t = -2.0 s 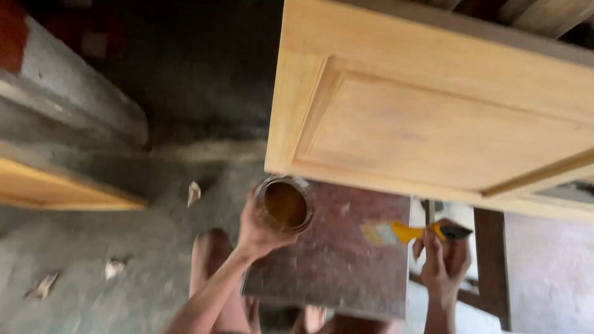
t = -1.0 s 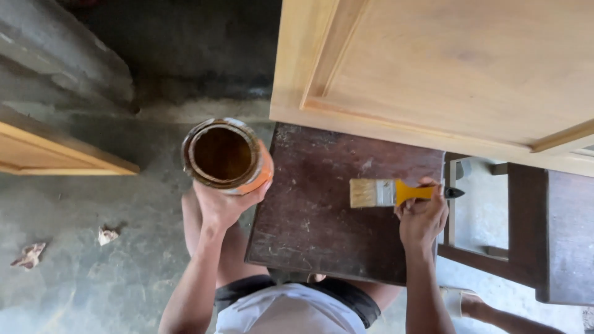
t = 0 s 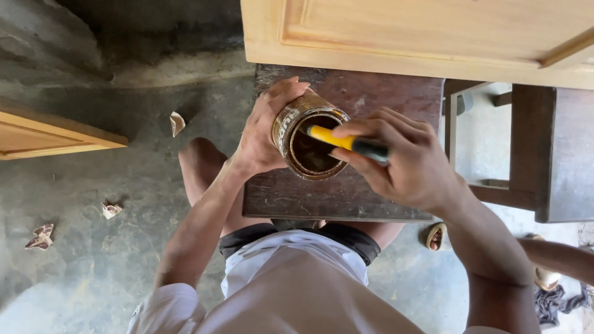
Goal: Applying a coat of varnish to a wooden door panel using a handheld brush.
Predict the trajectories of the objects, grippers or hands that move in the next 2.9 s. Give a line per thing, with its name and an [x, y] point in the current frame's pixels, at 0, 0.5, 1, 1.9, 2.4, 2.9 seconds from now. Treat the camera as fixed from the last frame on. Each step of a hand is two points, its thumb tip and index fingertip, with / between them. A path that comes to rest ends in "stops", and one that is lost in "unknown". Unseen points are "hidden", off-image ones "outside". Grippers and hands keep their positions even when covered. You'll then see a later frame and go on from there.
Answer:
open orange varnish can: [309, 135] [313, 139] [310, 134] [271, 141] [230, 158] [221, 162]
paintbrush with yellow and black handle: [336, 138] [322, 136] [321, 136] outside [258, 113] [266, 55]
left hand: [320, 153]/[297, 93] [323, 153]/[301, 98] [322, 146]/[295, 93] [279, 178]/[239, 110] [247, 183]/[193, 135] [236, 190]/[186, 141]
right hand: [339, 157]/[340, 133] [321, 149]/[321, 131] [322, 141]/[317, 132] outside [256, 113]/[250, 113] [264, 63]/[257, 62]

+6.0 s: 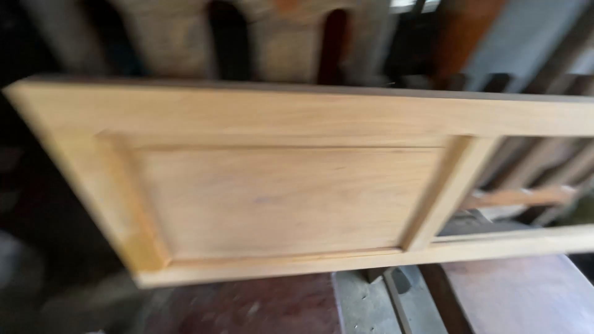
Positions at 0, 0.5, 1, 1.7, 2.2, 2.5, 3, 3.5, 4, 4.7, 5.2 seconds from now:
paintbrush with yellow and black handle: hidden hidden outside outside outside [207, 315] [125, 190] [133, 315] [68, 242] [177, 198] [197, 192]

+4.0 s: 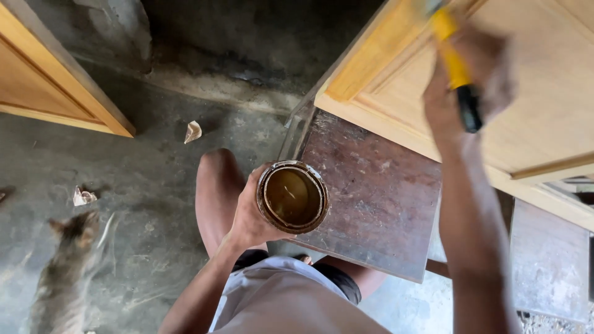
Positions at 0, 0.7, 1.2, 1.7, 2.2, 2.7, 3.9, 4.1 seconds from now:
open orange varnish can: [292, 197] [294, 197] [324, 197] [337, 207] stops
paintbrush with yellow and black handle: [450, 51] [584, 61] [570, 60] [566, 61] [578, 46] [409, 117] [399, 97] [406, 102]
left hand: [302, 230]/[268, 166] [302, 229]/[273, 166] [329, 231]/[305, 169] [337, 239]/[322, 172] [338, 238]/[321, 172] [333, 230]/[319, 168] stops
right hand: [436, 53]/[449, 50] [551, 40]/[584, 45] [530, 43]/[579, 42] [547, 43]/[577, 50] [560, 38]/[589, 40] [397, 111]/[411, 107] [384, 100]/[393, 92] [397, 107]/[403, 98]

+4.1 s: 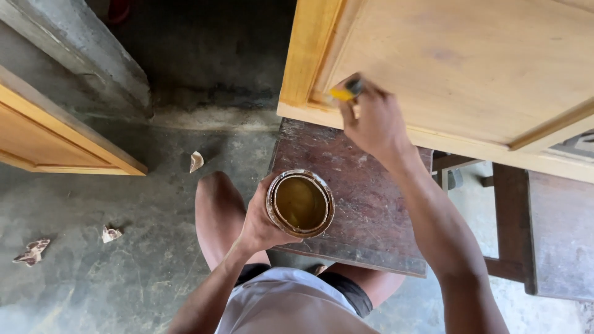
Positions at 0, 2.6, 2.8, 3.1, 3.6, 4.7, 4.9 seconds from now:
open orange varnish can: [300, 203] [299, 212] [310, 187] [317, 176] [315, 188] [314, 172] [313, 172]
paintbrush with yellow and black handle: [342, 93] hidden [447, 72] [398, 167] [332, 182] [368, 169] [363, 167]
left hand: [303, 234]/[279, 174] [300, 239]/[278, 182] [305, 215]/[292, 159] [311, 208]/[301, 151] [323, 202]/[307, 155] [313, 199]/[296, 144] [313, 202]/[296, 145]
right hand: [336, 100]/[337, 90] [533, 40]/[527, 42] [432, 82]/[430, 81] [409, 165]/[401, 163] [333, 186]/[329, 180] [387, 169]/[383, 167] [384, 173]/[377, 172]

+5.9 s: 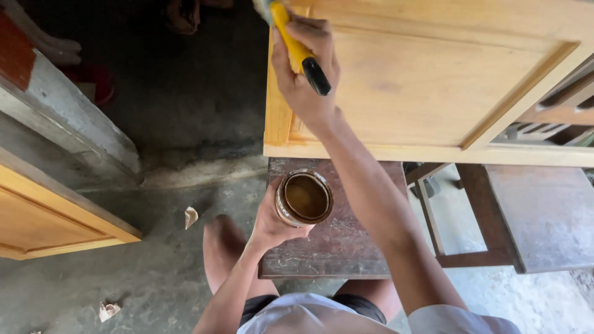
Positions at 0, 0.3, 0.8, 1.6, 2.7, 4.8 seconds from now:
paintbrush with yellow and black handle: [291, 39] [505, 53] [342, 13] [334, 10] [426, 44] [504, 92]
right hand: [291, 38]/[303, 29] [490, 49]/[509, 52] [331, 2]/outside outside/[327, 3] [410, 48]/[418, 59] [531, 114]/[529, 95]

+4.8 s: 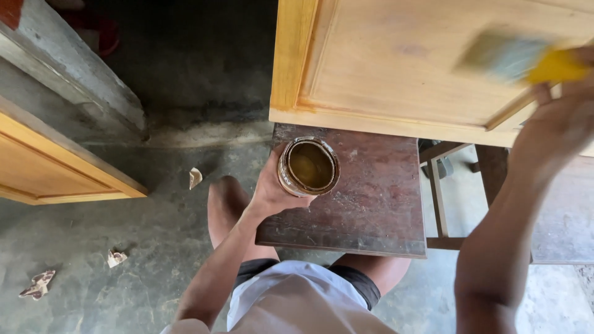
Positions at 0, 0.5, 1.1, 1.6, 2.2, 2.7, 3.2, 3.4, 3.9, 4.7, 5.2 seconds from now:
open orange varnish can: [308, 167] [310, 170] [311, 180] [311, 180] [313, 171] [309, 177] [268, 175] [248, 171] [226, 166] [182, 191] [174, 201]
paintbrush with yellow and black handle: [548, 63] [410, 158] [335, 176] [328, 169] [369, 161] [371, 181] [355, 163] [333, 150] [437, 157] [380, 156] [307, 153]
left hand: [314, 196]/[290, 143] [310, 201]/[291, 145] [322, 196]/[299, 150] [322, 196]/[299, 151] [316, 198]/[294, 145] [313, 204]/[291, 153] [289, 201]/[255, 159] [275, 195]/[242, 162] [259, 184]/[228, 158] [198, 209]/[190, 183] [169, 201]/[185, 192]
right hand: [574, 92]/[577, 69] [406, 150]/[411, 149] [335, 178]/[332, 175] [318, 169]/[321, 168] [381, 155]/[382, 154] [376, 183]/[389, 178] [365, 172]/[361, 168] [335, 158]/[333, 157] [424, 164]/[425, 160] [375, 163]/[369, 159] [308, 164]/[302, 162]

